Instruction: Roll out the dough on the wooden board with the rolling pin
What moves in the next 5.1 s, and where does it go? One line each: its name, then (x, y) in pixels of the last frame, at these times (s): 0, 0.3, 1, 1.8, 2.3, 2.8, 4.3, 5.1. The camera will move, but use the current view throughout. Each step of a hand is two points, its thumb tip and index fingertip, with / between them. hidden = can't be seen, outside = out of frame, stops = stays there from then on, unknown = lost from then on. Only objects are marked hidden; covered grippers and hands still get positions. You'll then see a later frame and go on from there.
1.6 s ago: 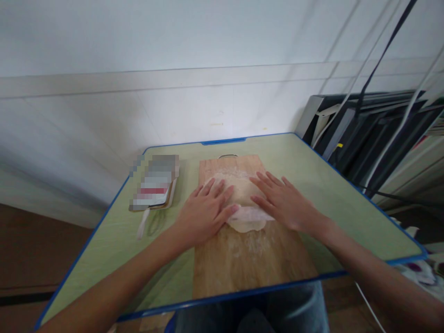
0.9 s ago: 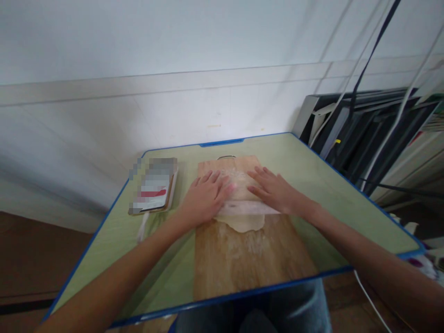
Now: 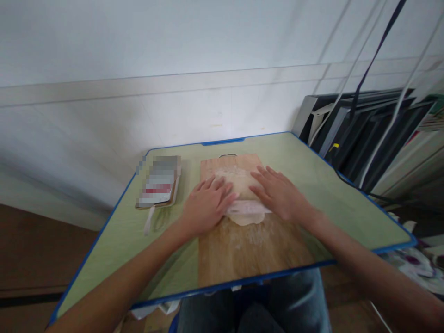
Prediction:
left hand: (235, 195)/(232, 186) (233, 186)/(231, 181) (231, 177)/(229, 176) (236, 206)/(232, 191) (236, 202)/(232, 188) (234, 195)/(230, 184) (230, 177)/(227, 174) (232, 186)/(229, 181)
right hand: (251, 190)/(249, 177) (249, 183)/(248, 172) (248, 180)/(248, 170) (252, 199)/(246, 182) (251, 198)/(247, 184) (249, 196)/(246, 181) (247, 182)/(246, 170) (247, 190)/(244, 178)

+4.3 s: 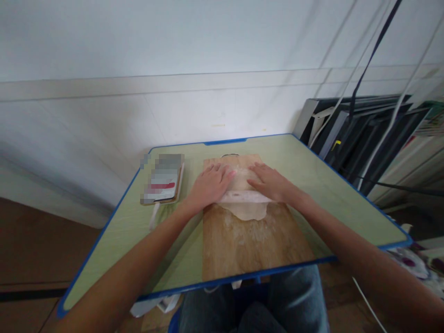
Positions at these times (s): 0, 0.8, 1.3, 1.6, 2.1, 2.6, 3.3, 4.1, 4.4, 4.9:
pale wooden rolling pin: (246, 197) (247, 201) (246, 198) (247, 207) (247, 204) (246, 200) (246, 202) (245, 198) (246, 205) (246, 208)
left hand: (233, 175)/(229, 172) (234, 183)/(231, 179) (233, 176)/(229, 174) (236, 197)/(232, 186) (236, 193)/(231, 182) (234, 183)/(228, 175) (234, 188)/(230, 178) (231, 175)/(227, 173) (235, 194)/(230, 184) (234, 196)/(230, 184)
right hand: (249, 180)/(248, 169) (249, 187)/(246, 176) (248, 183)/(246, 172) (250, 196)/(245, 183) (249, 193)/(246, 180) (249, 187)/(247, 175) (248, 190)/(245, 176) (246, 183)/(245, 172) (248, 193)/(244, 179) (249, 195)/(244, 182)

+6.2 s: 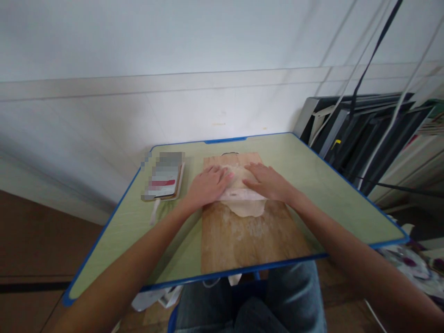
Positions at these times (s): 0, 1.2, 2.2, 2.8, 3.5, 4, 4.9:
pale wooden rolling pin: (243, 194) (243, 194) (243, 196) (243, 195) (243, 193) (242, 203) (248, 202)
left hand: (232, 176)/(227, 174) (231, 173)/(227, 172) (233, 182)/(229, 176) (231, 183)/(228, 177) (230, 176)/(226, 172) (233, 202)/(233, 188) (235, 236)/(241, 197)
right hand: (245, 181)/(244, 170) (243, 181)/(243, 170) (245, 184)/(244, 171) (243, 184)/(241, 172) (243, 178)/(242, 168) (246, 195)/(239, 183) (257, 166)/(254, 157)

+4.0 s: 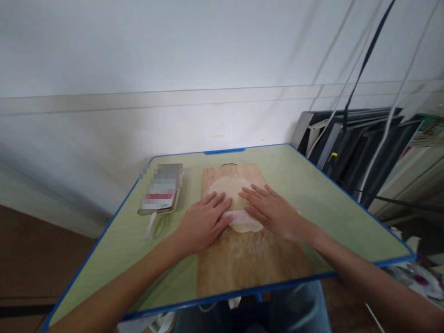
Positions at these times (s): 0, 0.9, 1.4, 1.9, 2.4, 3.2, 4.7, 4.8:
pale wooden rolling pin: (241, 217) (247, 216) (245, 219) (245, 220) (245, 219) (252, 230) (246, 220) (247, 226)
left hand: (232, 216)/(232, 201) (233, 254)/(240, 211) (231, 247)/(238, 210) (235, 240)/(235, 208) (234, 230)/(232, 202) (245, 271)/(245, 220) (232, 225)/(228, 200) (238, 239)/(233, 208)
right hand: (245, 209)/(238, 196) (256, 179)/(253, 169) (255, 184)/(253, 176) (257, 185)/(253, 176) (254, 186)/(252, 178) (265, 199)/(259, 186) (255, 193)/(255, 180) (260, 200)/(258, 186)

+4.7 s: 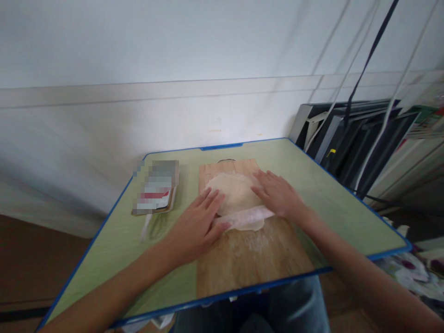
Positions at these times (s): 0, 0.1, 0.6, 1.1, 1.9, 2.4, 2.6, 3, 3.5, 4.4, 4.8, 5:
pale wooden rolling pin: (245, 217) (246, 223) (245, 221) (245, 218) (247, 227) (248, 234) (246, 217) (247, 230) (246, 223) (238, 206) (238, 210) (237, 207)
left hand: (231, 224)/(226, 198) (237, 238)/(232, 206) (236, 234)/(231, 204) (232, 227)/(227, 201) (240, 242)/(233, 209) (244, 252)/(237, 215) (237, 232)/(232, 202) (242, 248)/(237, 214) (235, 229)/(228, 204) (234, 182)/(227, 170) (229, 189)/(225, 180) (235, 182)/(227, 172)
right hand: (253, 189)/(253, 176) (258, 196)/(256, 182) (257, 194)/(253, 180) (253, 194)/(251, 180) (261, 210)/(254, 192) (263, 221)/(255, 199) (249, 198)/(248, 181) (256, 215)/(251, 196) (251, 204)/(248, 186) (248, 204)/(245, 190) (240, 216)/(240, 194) (240, 216)/(241, 194)

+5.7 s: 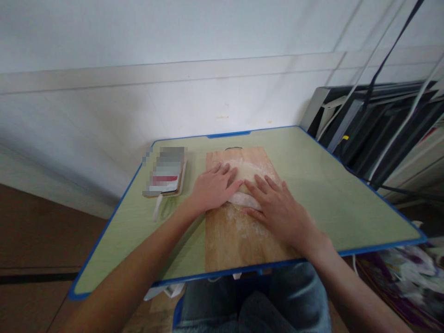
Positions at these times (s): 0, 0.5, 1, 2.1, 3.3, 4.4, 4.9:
left hand: (242, 180)/(237, 168) (244, 176)/(238, 167) (248, 173)/(241, 162) (251, 169)/(245, 159) (249, 170)/(243, 160) (253, 167)/(245, 151) (252, 168)/(244, 154)
right hand: (242, 208)/(244, 182) (242, 208)/(245, 181) (259, 219)/(254, 193) (255, 224)/(257, 196) (250, 231)/(252, 199) stops

